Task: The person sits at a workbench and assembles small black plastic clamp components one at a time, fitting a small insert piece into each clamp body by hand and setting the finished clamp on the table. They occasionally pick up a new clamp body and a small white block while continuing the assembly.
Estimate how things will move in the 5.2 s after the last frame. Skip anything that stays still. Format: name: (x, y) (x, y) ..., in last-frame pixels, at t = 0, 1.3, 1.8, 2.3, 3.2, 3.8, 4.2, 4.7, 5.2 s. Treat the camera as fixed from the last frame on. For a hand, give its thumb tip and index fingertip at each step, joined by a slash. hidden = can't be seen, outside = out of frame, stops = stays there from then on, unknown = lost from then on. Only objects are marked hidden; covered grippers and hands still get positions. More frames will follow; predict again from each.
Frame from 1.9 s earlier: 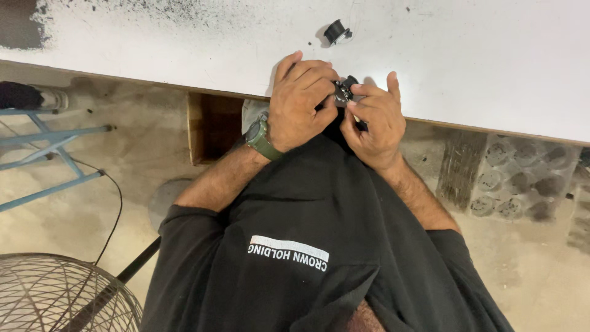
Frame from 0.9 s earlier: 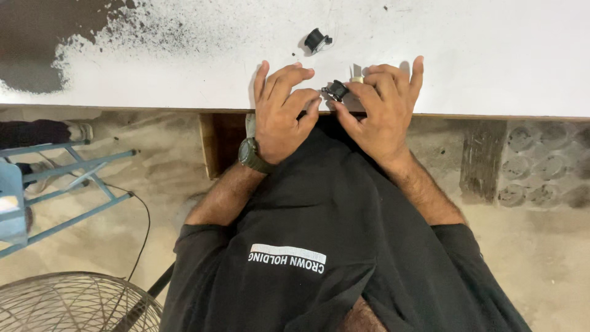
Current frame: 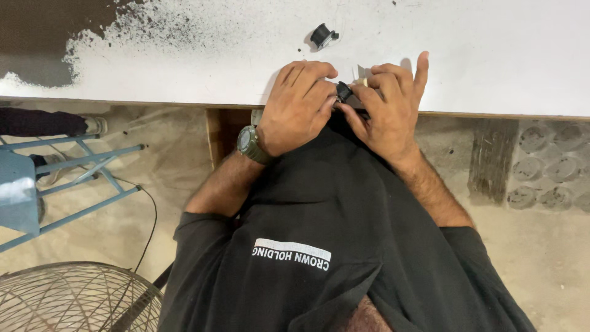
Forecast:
small knife with taped handle: (364, 82) (359, 82) (356, 81) (359, 80) (379, 91) (346, 116) (347, 117) (349, 114) (350, 113)
left hand: (330, 99)/(332, 90) (319, 90)/(316, 86) (318, 91)/(315, 87) (317, 96)/(314, 91) (320, 98)/(314, 90) (321, 98)/(317, 90) (321, 98)/(316, 94) stops
right hand: (342, 104)/(354, 88) (340, 104)/(350, 90) (338, 103)/(349, 89) (343, 103)/(351, 88) (361, 103)/(365, 95) (340, 113)/(347, 109) (341, 111)/(343, 109) (343, 106)/(345, 104) (348, 104)/(350, 102)

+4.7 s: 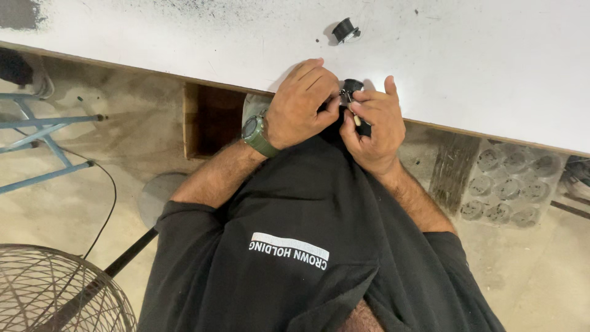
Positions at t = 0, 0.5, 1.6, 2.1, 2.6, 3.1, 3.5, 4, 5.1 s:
black plastic spool-shaped clamp: (351, 89) (351, 89) (353, 125) (352, 126) (351, 128) (354, 129) (354, 127) (353, 128) (425, 54)
black plastic spool-shaped clamp: (345, 30) (345, 30) (345, 30) (345, 30) (345, 30) (345, 30) (345, 30) (345, 30) (343, 62)
small knife with taped handle: (357, 118) (358, 117) (361, 109) (358, 110) (358, 109) (376, 108) (373, 106) (371, 107) (393, 86)
left hand: (333, 98)/(330, 94) (332, 98)/(331, 94) (293, 68)/(288, 66) (293, 67)/(290, 65) (293, 67)/(290, 65) (294, 65)/(291, 64) (294, 64)/(290, 63) (294, 66)/(291, 64) (337, 77)/(347, 48)
right hand: (350, 109)/(355, 108) (356, 108)/(361, 107) (346, 134)/(361, 124) (344, 136)/(359, 127) (341, 139)/(357, 123) (351, 134)/(367, 117) (344, 132)/(363, 116) (343, 136)/(363, 118) (391, 99)/(387, 92)

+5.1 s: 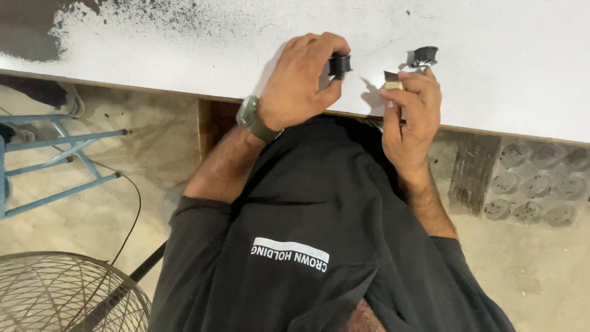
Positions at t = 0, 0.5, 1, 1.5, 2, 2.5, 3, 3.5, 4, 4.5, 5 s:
black plastic spool-shaped clamp: (339, 65) (334, 82) (349, 89) (364, 86) (358, 78) (341, 86) (350, 86) stops
small knife with taped handle: (393, 86) (376, 78) (371, 80) (381, 81) (381, 73) (377, 102) (360, 114) (360, 114) (361, 115) (361, 115) (357, 125)
left hand: (336, 81)/(344, 52) (329, 94)/(338, 65) (326, 109)/(340, 62) (342, 98)/(352, 84) (314, 103)/(308, 90) (328, 112)/(327, 100) (334, 97)/(336, 87) (335, 100)/(338, 94) (341, 97)/(341, 90) (334, 98)/(334, 91) (333, 97)/(334, 94)
right hand: (391, 99)/(386, 93) (356, 105)/(364, 84) (351, 103)/(365, 87) (362, 100)/(373, 93) (362, 97)/(374, 87) (371, 106)/(386, 101) (353, 108)/(362, 106) (354, 106)/(359, 104) (355, 106)/(361, 104) (354, 106)/(360, 105) (351, 112)/(358, 113)

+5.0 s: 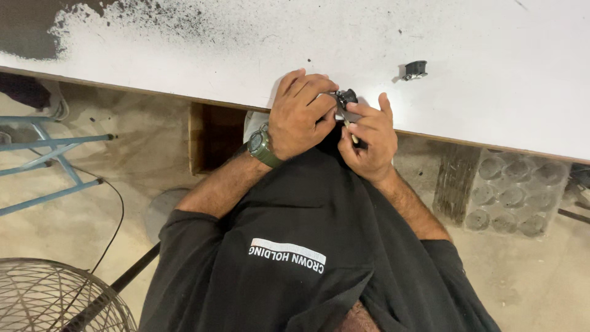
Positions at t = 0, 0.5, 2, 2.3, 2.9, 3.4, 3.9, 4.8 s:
small knife with taped handle: (353, 136) (352, 132) (387, 104) (386, 96) (367, 93) stops
left hand: (330, 108)/(331, 105) (329, 108)/(332, 104) (293, 91)/(294, 89) (258, 59)/(222, 17) (329, 106)/(333, 95) (326, 107)/(329, 101) (322, 106)/(326, 101) (323, 111)/(328, 108)
right hand: (347, 123)/(355, 124) (345, 118)/(350, 121) (381, 117)/(376, 110) (358, 115)/(378, 93) (345, 113)/(358, 95) (341, 114)/(357, 100) stops

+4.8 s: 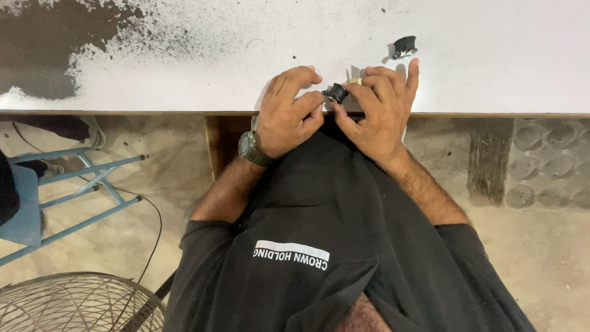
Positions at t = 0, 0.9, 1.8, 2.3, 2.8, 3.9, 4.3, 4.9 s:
black plastic spool-shaped clamp: (336, 94) (332, 100) (333, 97) (333, 96) (329, 95) (329, 95) (330, 95) (354, 79)
small knife with taped handle: (355, 80) (351, 86) (353, 84) (359, 81) (343, 117) (344, 121) (344, 120) (361, 67)
left hand: (315, 103)/(317, 100) (326, 94)/(325, 88) (313, 101)/(311, 96) (316, 103)/(312, 93) (316, 105)/(310, 98) (317, 104)/(311, 101) (317, 104)/(312, 102) (244, 73)/(238, 71)
right hand: (337, 103)/(347, 87) (331, 110)/(341, 92) (335, 106)/(344, 91) (341, 107)/(350, 91) (335, 111)/(339, 109) (336, 107)/(336, 109) (336, 109)/(337, 110) (336, 106)/(349, 82)

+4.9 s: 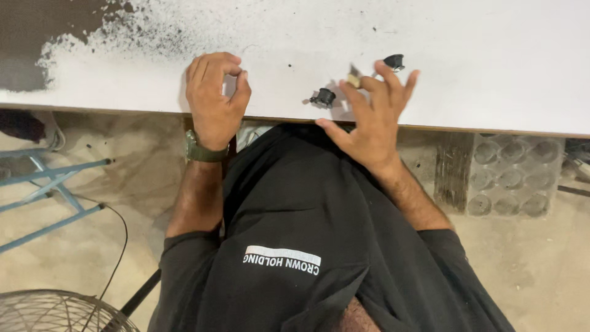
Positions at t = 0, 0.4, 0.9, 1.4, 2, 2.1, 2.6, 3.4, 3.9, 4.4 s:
black plastic spool-shaped clamp: (394, 63) (394, 63) (394, 63) (394, 63) (410, 62) outside hidden hidden hidden hidden
black plastic spool-shaped clamp: (324, 98) (324, 98) (324, 98) (324, 98) (379, 84) (473, 7) hidden hidden hidden hidden
small knife with taped handle: (354, 80) (403, 53) (347, 123) (270, 92) (262, 83) (262, 83) (322, 125) outside (296, 75) (415, 63)
left hand: (241, 76)/(237, 74) (244, 79)/(240, 77) (276, 112)/(261, 81) (275, 96)/(274, 85) (266, 86)/(262, 75) (266, 85)/(262, 75) (323, 126)/(324, 114) (215, 53)/(187, 19) (265, 135)/(257, 103) (236, 82)/(227, 66)
right hand: (329, 115)/(342, 93) (381, 77)/(389, 65) (344, 120)/(353, 113) (385, 79)/(415, 39) (384, 90)/(381, 67) (444, 38)/(469, 5) (332, 139)/(338, 116) (487, 9)/(491, 3) (304, 77)/(304, 67) (418, 71)/(426, 66)

